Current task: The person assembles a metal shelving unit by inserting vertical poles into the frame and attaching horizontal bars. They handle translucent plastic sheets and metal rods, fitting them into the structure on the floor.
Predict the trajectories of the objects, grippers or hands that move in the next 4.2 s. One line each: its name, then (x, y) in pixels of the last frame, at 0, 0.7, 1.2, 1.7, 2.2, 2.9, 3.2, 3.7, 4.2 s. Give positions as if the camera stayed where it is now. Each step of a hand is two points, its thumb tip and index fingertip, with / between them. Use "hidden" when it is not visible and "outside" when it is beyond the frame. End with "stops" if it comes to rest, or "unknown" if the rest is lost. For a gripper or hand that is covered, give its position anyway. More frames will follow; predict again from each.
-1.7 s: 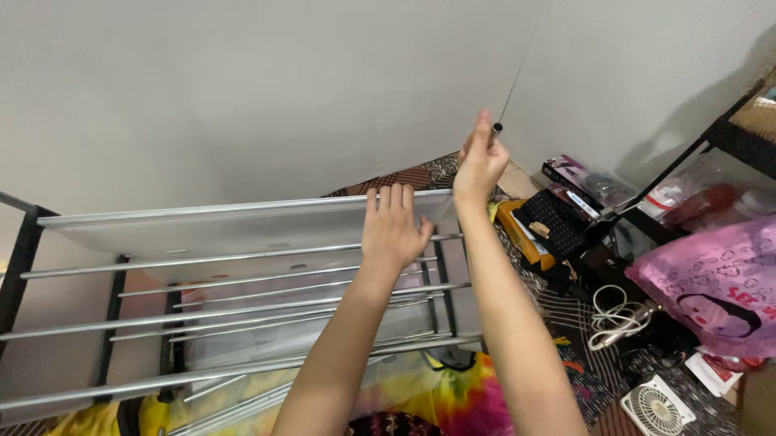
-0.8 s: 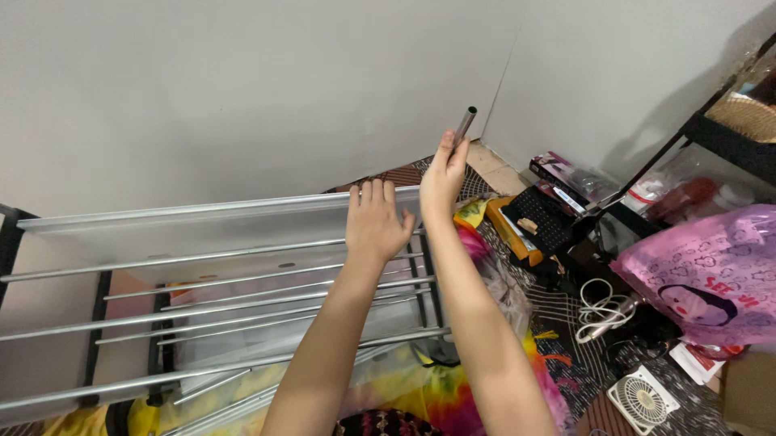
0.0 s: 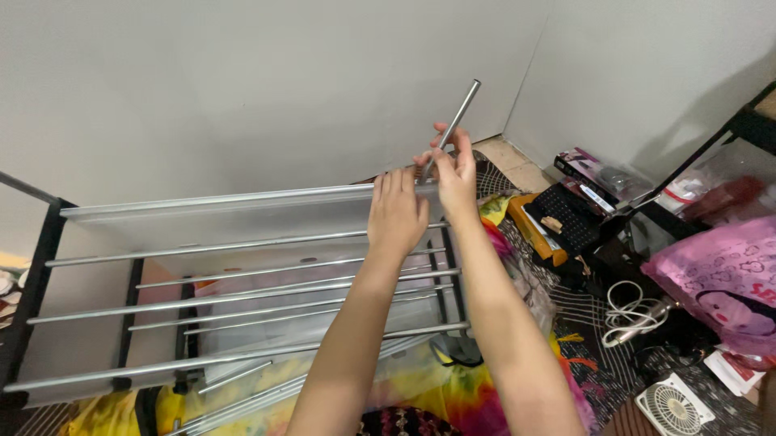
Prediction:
metal shelving rack with translucent panels: (255, 291) (261, 293) (290, 265) (294, 254) (294, 254) (294, 254) (298, 253) (328, 235) (337, 202)
short metal pole: (451, 127) (417, 129) (185, 260) (159, 290) (197, 400) (203, 379) (226, 394) stops
left hand: (422, 197)/(413, 168) (406, 173)/(405, 162) (199, 301)/(190, 293) (187, 326)/(179, 320) (207, 429)/(202, 427) (194, 376)/(180, 363) (92, 329)/(67, 319) (93, 289)/(87, 282) (273, 333)/(255, 331)
right hand: (434, 150)/(438, 129) (431, 149)/(418, 144) (401, 153)/(396, 154) (312, 218)/(312, 191) (246, 392)/(226, 366) (253, 383)/(233, 359) (222, 337)/(219, 319) (352, 179)/(355, 182) (401, 116)/(393, 122)

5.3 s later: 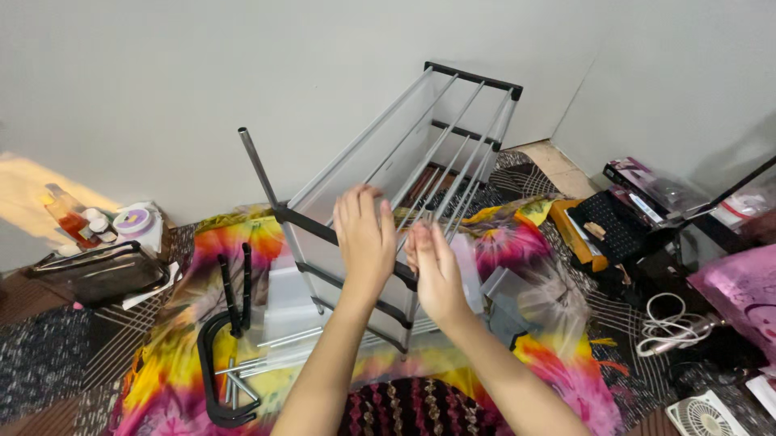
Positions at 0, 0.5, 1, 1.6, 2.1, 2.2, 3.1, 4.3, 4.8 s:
short metal pole: (423, 236) (420, 212) (422, 214) (419, 213) (417, 213) (420, 212) (429, 216) (444, 212) (429, 209)
left hand: (385, 210)/(377, 198) (402, 191)/(389, 184) (407, 196)/(389, 189) (409, 198)/(388, 191) (405, 214)/(389, 191) (399, 225)/(391, 190) (404, 213)/(396, 191) (406, 191)/(396, 174) (298, 182)/(285, 186)
right hand: (421, 230)/(405, 240) (399, 201)/(432, 224) (403, 207)/(405, 224) (398, 220)/(422, 231) (405, 189)/(406, 225) (406, 191)/(409, 226) (407, 186)/(413, 210) (436, 180)/(417, 183) (442, 180)/(442, 177)

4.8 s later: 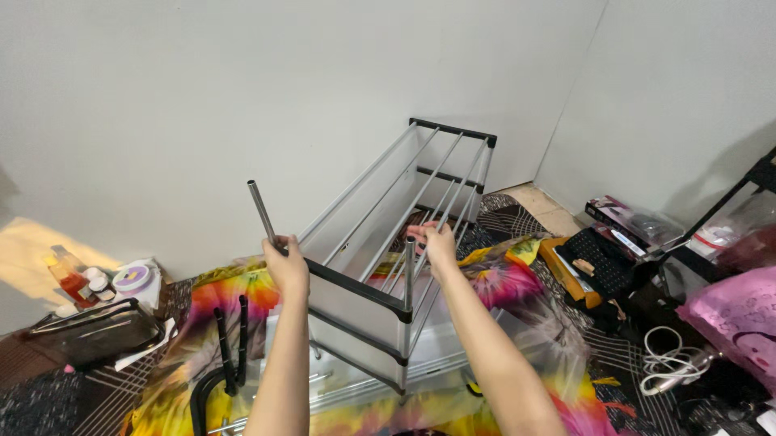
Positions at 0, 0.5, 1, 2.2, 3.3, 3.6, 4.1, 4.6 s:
metal shelving rack with translucent panels: (394, 236) (404, 222) (406, 212) (404, 219) (406, 221) (404, 221) (410, 220) (413, 221)
short metal pole: (409, 274) (409, 274) (409, 274) (327, 249) (331, 246) (327, 248) (341, 244) (355, 245)
left hand: (290, 234)/(277, 238) (293, 187)/(290, 182) (298, 166)/(286, 147) (329, 222)/(299, 224) (340, 235)/(302, 230) (346, 244)/(301, 234) (335, 230)/(305, 226) (336, 229)/(301, 227)
right hand: (427, 225)/(427, 222) (442, 209)/(437, 207) (441, 175)/(436, 170) (330, 195)/(339, 229) (337, 226)/(345, 255) (329, 241)/(360, 254) (340, 226)/(349, 251) (333, 228)/(341, 253)

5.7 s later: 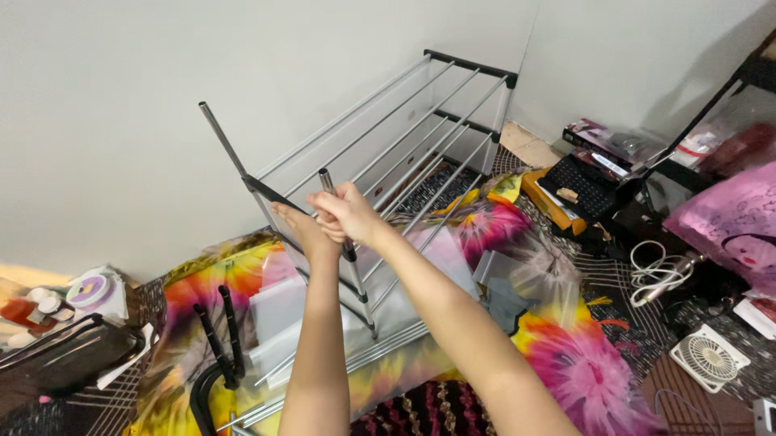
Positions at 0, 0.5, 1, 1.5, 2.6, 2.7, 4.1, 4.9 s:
metal shelving rack with translucent panels: (388, 170) (384, 166) (385, 179) (381, 190) (370, 172) (372, 177) (366, 172) (361, 169)
short metal pole: (335, 203) (335, 209) (333, 206) (332, 208) (320, 198) (321, 199) (327, 190) (331, 195)
right hand: (313, 197)/(339, 219) (320, 208)/(325, 215) (313, 204)/(327, 230) (312, 200)/(324, 206) (296, 202)/(308, 203) (299, 206)/(312, 216) (309, 173)/(318, 203) (307, 205)/(319, 200)

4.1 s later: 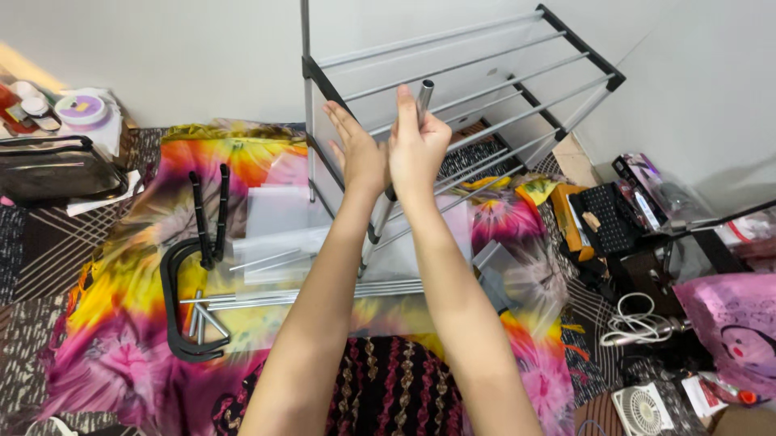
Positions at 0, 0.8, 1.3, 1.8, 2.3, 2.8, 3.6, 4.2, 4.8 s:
metal shelving rack with translucent panels: (449, 115) (452, 110) (452, 106) (452, 106) (450, 106) (455, 107) (460, 119) (462, 122) (466, 119)
left hand: (386, 139)/(326, 105) (391, 129)/(327, 104) (386, 139)/(329, 100) (387, 138)/(327, 100) (386, 139)/(329, 101) (386, 132)/(328, 98) (388, 139)/(338, 85) stops
right hand: (404, 90)/(398, 131) (386, 129)/(400, 129) (402, 110)/(424, 148) (399, 129)/(402, 137) (395, 114)/(412, 151) (398, 124)/(402, 132) (398, 119)/(431, 145) (397, 104)/(398, 134) (406, 117)/(418, 139)

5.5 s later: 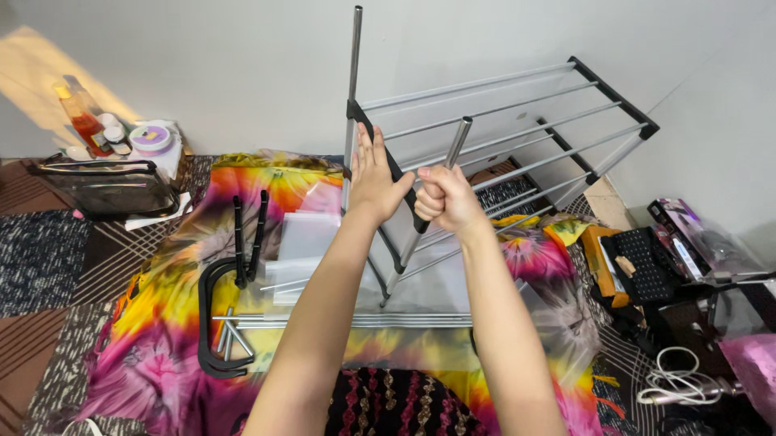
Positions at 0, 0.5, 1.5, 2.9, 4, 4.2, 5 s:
short metal pole: (449, 163) (445, 160) (422, 157) (300, 282) (295, 277) hidden hidden
left hand: (412, 175)/(371, 125) (412, 174)/(368, 124) (393, 175)/(366, 139) (304, 298)/(305, 289) (276, 296)/(272, 285) (296, 259)/(290, 245) (408, 170)/(383, 146)
right hand: (425, 163)/(450, 192) (422, 180)/(428, 184) (417, 183)/(406, 173) (307, 296)/(306, 283) (321, 289)/(313, 271) (311, 242)/(307, 216) (483, 167)/(517, 156)

